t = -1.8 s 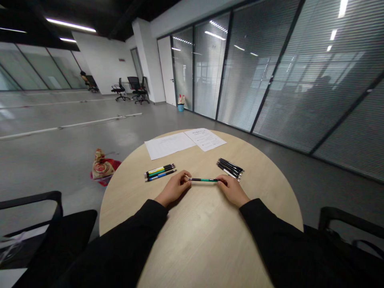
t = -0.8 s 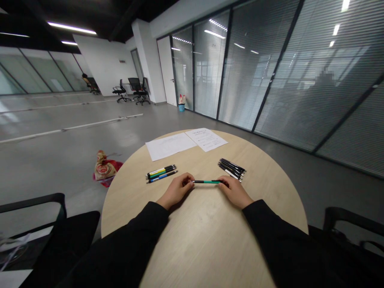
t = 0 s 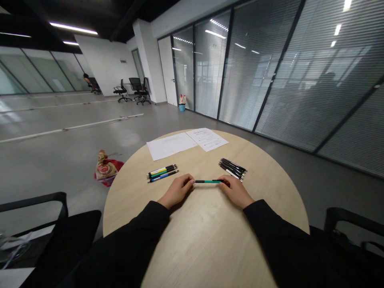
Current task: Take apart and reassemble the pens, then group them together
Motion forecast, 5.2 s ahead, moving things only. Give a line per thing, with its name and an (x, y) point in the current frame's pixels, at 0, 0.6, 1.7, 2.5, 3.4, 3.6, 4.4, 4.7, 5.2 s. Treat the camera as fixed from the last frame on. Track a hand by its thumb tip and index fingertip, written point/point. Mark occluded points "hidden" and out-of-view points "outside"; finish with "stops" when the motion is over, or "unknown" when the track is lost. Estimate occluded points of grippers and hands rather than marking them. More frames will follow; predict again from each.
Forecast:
left hand: (195, 180)/(194, 187) (194, 178)/(192, 186) (193, 175)/(191, 191) (195, 178)/(191, 188) (191, 178)/(188, 183) (190, 177)/(186, 186) (191, 184)/(190, 180) (194, 181)/(195, 182) (189, 176)/(188, 180)

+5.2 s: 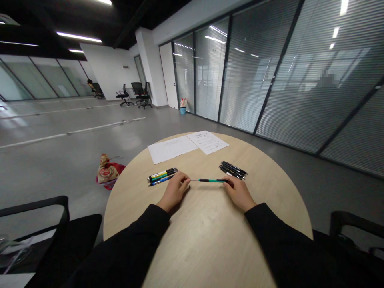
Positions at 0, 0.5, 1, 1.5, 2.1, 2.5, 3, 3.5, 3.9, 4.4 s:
thin pen ink refill: (195, 180) (188, 172) (196, 180) (203, 184) (208, 184) (207, 187) stops
left hand: (190, 179)/(189, 184) (179, 174)/(178, 177) (188, 180)/(187, 183) (193, 183)/(193, 186) (188, 181)/(187, 183) (186, 183)/(186, 186) (187, 184)/(187, 185) (185, 183)/(187, 185) (183, 184)/(188, 184) (191, 188)/(197, 179)
right hand: (225, 183)/(221, 181) (227, 183)/(223, 180) (224, 188)/(220, 186) (220, 187)/(218, 186) (221, 187)/(221, 190) (220, 189)/(220, 192) (218, 191)/(218, 193) (219, 189)/(219, 193) (222, 185)/(220, 185) (224, 187)/(223, 187)

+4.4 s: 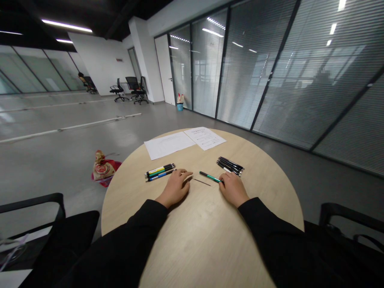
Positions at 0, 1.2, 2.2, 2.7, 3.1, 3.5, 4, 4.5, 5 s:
thin pen ink refill: (202, 182) (198, 177) (190, 169) (190, 172) (192, 175) hidden hidden hidden hidden
left hand: (188, 183)/(194, 174) (190, 179)/(192, 181) (182, 174)/(185, 174) (181, 175)/(185, 174) (188, 177)/(191, 176) (188, 178)/(189, 170) (190, 177)/(191, 179) stops

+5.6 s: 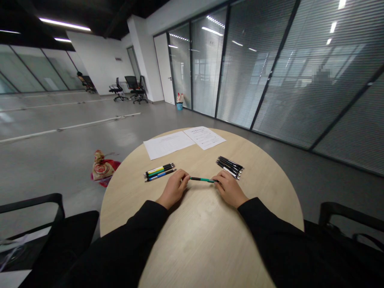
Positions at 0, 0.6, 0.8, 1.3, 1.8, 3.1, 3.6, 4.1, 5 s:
left hand: (190, 177)/(188, 182) (187, 177)/(188, 177) (183, 179)/(191, 177) (181, 180)/(187, 180) (181, 177)/(181, 181) (186, 179)/(189, 178) (190, 180)/(192, 178) (188, 179)/(189, 180) (185, 182)/(191, 180)

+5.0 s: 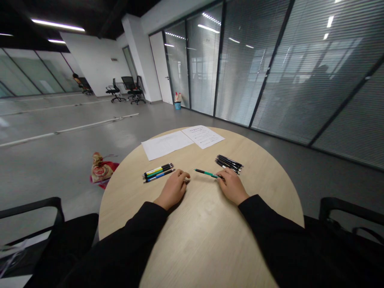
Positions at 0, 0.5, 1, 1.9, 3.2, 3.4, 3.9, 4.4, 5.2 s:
green pen with black grip: (208, 174) (207, 174) (206, 174) (203, 178) stops
left hand: (184, 182)/(190, 180) (184, 181)/(188, 182) (185, 178)/(186, 179) (184, 171)/(177, 184) (187, 173)/(182, 188) (187, 173)/(182, 188) (191, 176)/(186, 184) (193, 180)/(189, 180) (190, 176)/(188, 174)

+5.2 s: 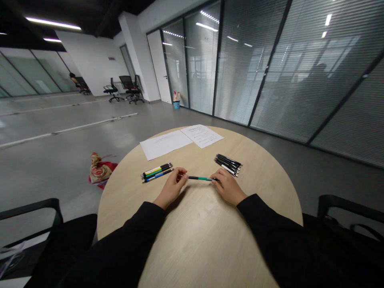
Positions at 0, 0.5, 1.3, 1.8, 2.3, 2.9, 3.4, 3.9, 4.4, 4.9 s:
green pen with black grip: (202, 178) (202, 179) (201, 178) (202, 178) (201, 179) (201, 181) (192, 180) (194, 184) stops
small silver pen tip cone: (187, 177) (187, 177) hidden hidden hidden (187, 178) (181, 171) (191, 166) (192, 167) (185, 168)
left hand: (189, 176)/(187, 174) (189, 176)/(185, 184) (189, 175)/(186, 184) (190, 177)/(188, 177) (190, 177)/(188, 177) (190, 179)/(189, 174) (183, 171)/(180, 170) (196, 179)/(196, 179) (196, 180)/(195, 181) (194, 177)/(190, 181)
right hand: (213, 180)/(210, 180) (213, 180)/(210, 180) (213, 180)/(209, 180) (213, 179)/(210, 181) (212, 181)/(210, 183) (212, 182)/(210, 186) (207, 193)/(198, 194) (196, 204)/(197, 207) (196, 206)/(195, 205) (200, 198)/(196, 190)

